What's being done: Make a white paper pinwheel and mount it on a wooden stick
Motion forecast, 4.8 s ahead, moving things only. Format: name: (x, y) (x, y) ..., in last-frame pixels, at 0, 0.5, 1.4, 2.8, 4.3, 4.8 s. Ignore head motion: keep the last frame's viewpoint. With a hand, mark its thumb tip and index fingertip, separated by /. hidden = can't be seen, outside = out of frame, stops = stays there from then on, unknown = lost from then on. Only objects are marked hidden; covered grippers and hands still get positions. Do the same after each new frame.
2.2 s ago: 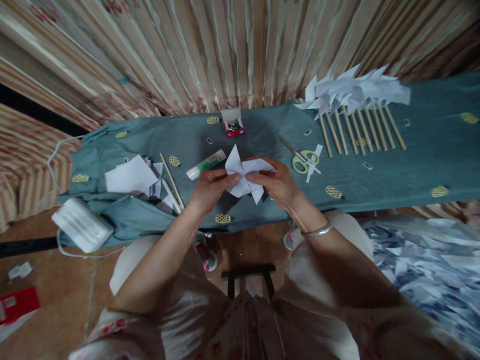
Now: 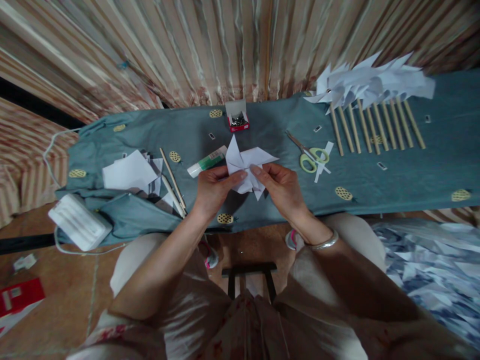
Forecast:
white paper pinwheel: (247, 169) (248, 169) (247, 173) (239, 172) (246, 179) (246, 178)
left hand: (250, 173)/(245, 171) (251, 172)/(247, 172) (251, 176)/(248, 178) (243, 176)/(240, 172) (250, 183)/(246, 183) (248, 183)/(245, 184)
right hand: (251, 168)/(257, 182) (251, 168)/(262, 185) (249, 175)/(251, 178) (256, 196)/(248, 190) (252, 186)/(253, 190) (252, 184)/(254, 188)

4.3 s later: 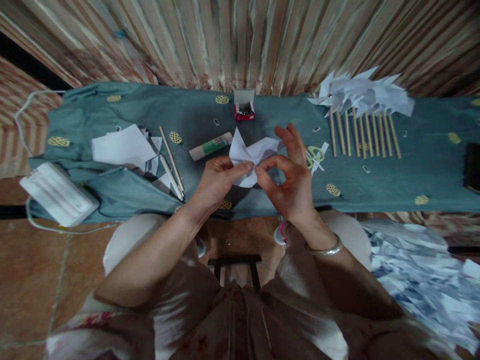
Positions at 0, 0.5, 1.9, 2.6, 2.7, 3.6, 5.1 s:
white paper pinwheel: (253, 162) (253, 162) (249, 158) (235, 157) (235, 159) (221, 125) (195, 114)
left hand: (258, 165)/(253, 167) (256, 165)/(251, 167) (250, 163)/(246, 162) (240, 161)/(235, 160) (239, 162)/(232, 162) (222, 130)/(219, 131) (200, 122)/(195, 121)
right hand: (257, 170)/(258, 174) (257, 168)/(259, 173) (252, 168)/(251, 165) (265, 152)/(255, 152) (263, 155)/(255, 155) (255, 123)/(254, 124) (243, 107)/(240, 105)

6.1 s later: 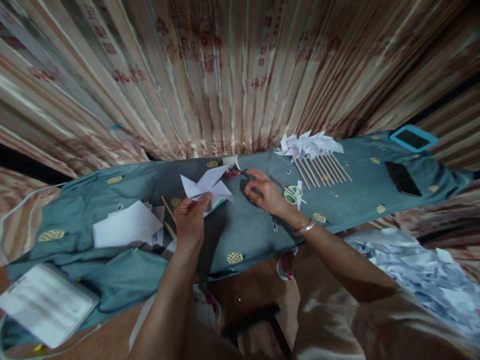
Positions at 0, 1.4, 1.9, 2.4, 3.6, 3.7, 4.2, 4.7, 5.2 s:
white paper pinwheel: (208, 190) (239, 199) (241, 202) stops
small metal thumbtack: (245, 191) (247, 209) (245, 211) (246, 209) (247, 210) (247, 210) (246, 210) (246, 208) hidden
left hand: (212, 194)/(206, 199) (240, 205)/(239, 205) (245, 208)/(243, 208) (248, 208)/(245, 208) (250, 209)/(245, 207) (249, 210)/(245, 208) (248, 210)/(245, 208) (249, 212)/(245, 209) (250, 208)/(244, 206)
right hand: (247, 191)/(245, 193) (252, 213)/(248, 215) (248, 210)/(247, 213) (249, 210)/(247, 211) (250, 209)/(247, 211) (249, 209)/(247, 211) (248, 212)/(249, 211) (246, 212)/(248, 210) (246, 209)/(254, 185)

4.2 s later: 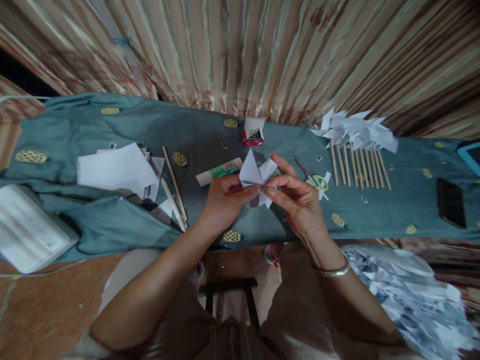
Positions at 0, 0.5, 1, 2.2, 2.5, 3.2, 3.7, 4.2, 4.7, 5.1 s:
left hand: (267, 188)/(262, 184) (266, 191)/(262, 186) (271, 186)/(260, 182) (261, 184)/(259, 183) (261, 185)/(259, 184) (258, 185)/(257, 186) (256, 184)/(252, 191) (255, 184)/(252, 190) (257, 185)/(257, 179) (256, 188)/(258, 184)
right hand: (265, 191)/(267, 190) (262, 190)/(264, 189) (262, 186)/(278, 160) (265, 185)/(271, 169) (265, 184)/(269, 171) (263, 184)/(266, 176) stops

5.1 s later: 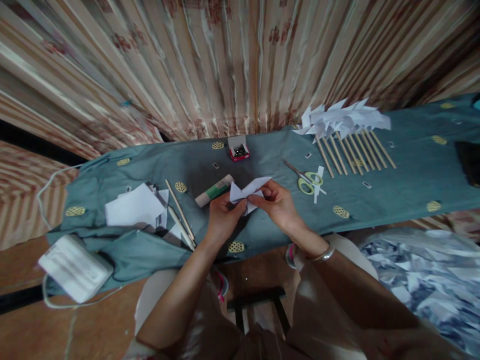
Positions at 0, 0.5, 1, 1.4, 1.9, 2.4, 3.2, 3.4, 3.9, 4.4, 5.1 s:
white paper pinwheel: (247, 194) (247, 200) (248, 205) (259, 204) (263, 200) (281, 225) (262, 247) stops
wooden stick: (180, 210) (180, 210) (180, 210) (180, 210) (182, 209) (228, 236) (261, 260) (262, 259) (262, 262) (262, 263) (262, 266)
left hand: (246, 200)/(249, 196) (249, 204)/(248, 200) (250, 210)/(249, 205) (182, 217)/(185, 201) (178, 206)/(175, 193) (228, 233)/(228, 223) (261, 257)/(264, 255) (261, 257)/(263, 255) (262, 256)/(262, 257) stops
right hand: (246, 200)/(252, 188) (247, 206)/(253, 189) (248, 212)/(252, 195) (260, 207)/(264, 190) (266, 205)/(268, 190) (285, 232)/(283, 211) (266, 246)/(264, 236) (267, 242)/(265, 231) (266, 241)/(262, 231) (265, 239)/(262, 229) (267, 241)/(263, 227)

